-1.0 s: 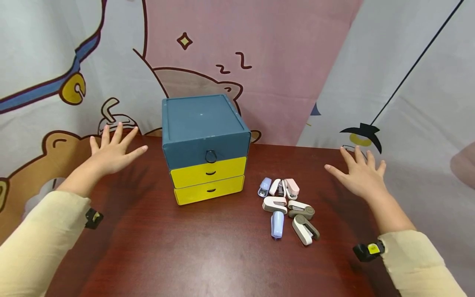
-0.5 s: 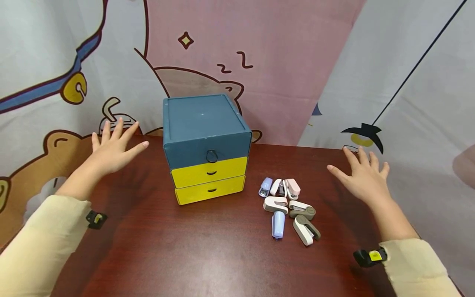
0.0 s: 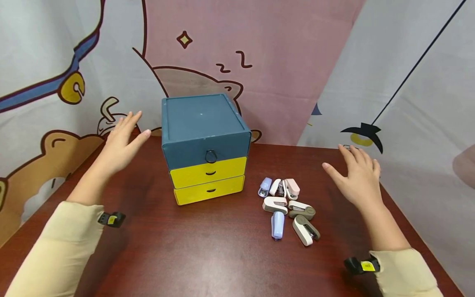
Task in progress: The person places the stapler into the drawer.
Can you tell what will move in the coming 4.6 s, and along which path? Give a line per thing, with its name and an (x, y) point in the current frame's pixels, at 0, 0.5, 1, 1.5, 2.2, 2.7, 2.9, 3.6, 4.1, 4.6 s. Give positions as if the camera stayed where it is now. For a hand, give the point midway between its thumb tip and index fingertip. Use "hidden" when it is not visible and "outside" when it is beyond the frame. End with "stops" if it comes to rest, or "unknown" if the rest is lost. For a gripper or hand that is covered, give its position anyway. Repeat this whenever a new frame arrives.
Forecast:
blue drawer with ring handle: (207, 152) (207, 152) (207, 152) (207, 152) (207, 152) (207, 151) (208, 153) (213, 169) (217, 181) (218, 186)
left hand: (148, 121) (157, 118) (162, 121) (166, 123) stops
right hand: (339, 154) (321, 152) (286, 155) (252, 160) (220, 163) (216, 165) (217, 168) (224, 187) (229, 201) (230, 207)

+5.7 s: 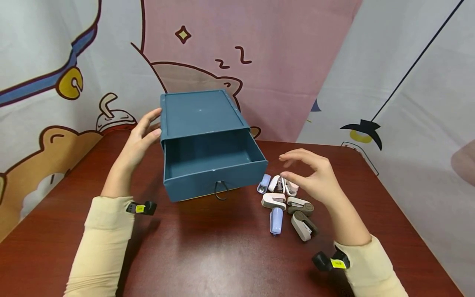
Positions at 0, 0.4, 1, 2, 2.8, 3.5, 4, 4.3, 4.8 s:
pink and white mini stapler: (291, 186) (291, 186) (291, 186) (292, 185) (292, 173) (292, 161) (285, 151) (275, 143) (252, 138)
right hand: (287, 168) (294, 166) (296, 176) (295, 184) (296, 170) (296, 158) (288, 148) (278, 140) (255, 135)

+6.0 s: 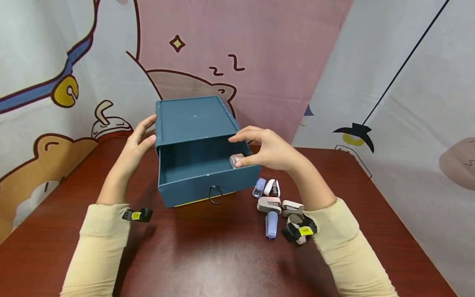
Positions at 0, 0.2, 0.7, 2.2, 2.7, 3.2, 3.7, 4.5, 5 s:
white mini stapler: (272, 188) (272, 188) (272, 188) (272, 188) (271, 188) (272, 187) (273, 180) (275, 161) (276, 152)
right hand: (238, 152) (240, 149) (265, 148) (283, 185) (282, 187) (282, 187) (283, 180) (286, 161) (287, 153)

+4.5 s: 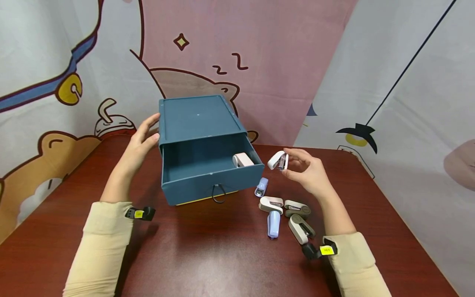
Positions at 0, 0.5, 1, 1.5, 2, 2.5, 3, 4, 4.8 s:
white mini stapler: (278, 161) (279, 151) (268, 140) (241, 141) (224, 147) (225, 156) (224, 166) stops
right hand: (289, 161) (291, 153) (280, 142) (254, 141) (237, 147) (234, 152) (253, 142) (273, 164) (270, 179)

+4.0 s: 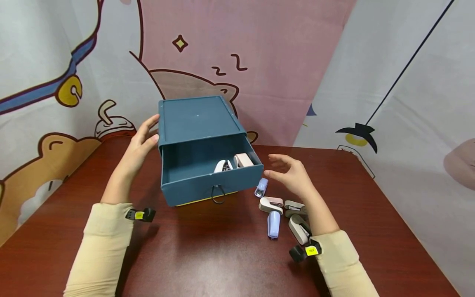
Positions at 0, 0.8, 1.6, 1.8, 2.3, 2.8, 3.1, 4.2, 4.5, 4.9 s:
light blue mini stapler: (261, 187) (261, 187) (260, 188) (262, 188) (266, 179) (270, 169) (272, 161) (238, 138) (218, 144) (208, 155)
right hand: (272, 165) (269, 180) (268, 185) (268, 185) (273, 176) (276, 166) (278, 158) (245, 135) (226, 142) (215, 152)

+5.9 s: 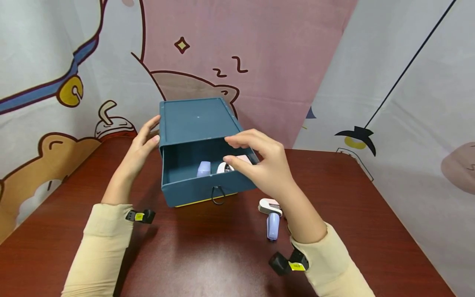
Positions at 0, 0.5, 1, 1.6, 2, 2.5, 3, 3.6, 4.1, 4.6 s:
blue drawer with ring handle: (214, 186) (214, 186) (214, 186) (212, 182) (208, 169) (205, 156) stops
right hand: (230, 152) (236, 180) (225, 203) (223, 201) (218, 185) (213, 170) (212, 165) (219, 171) (211, 179) (211, 179)

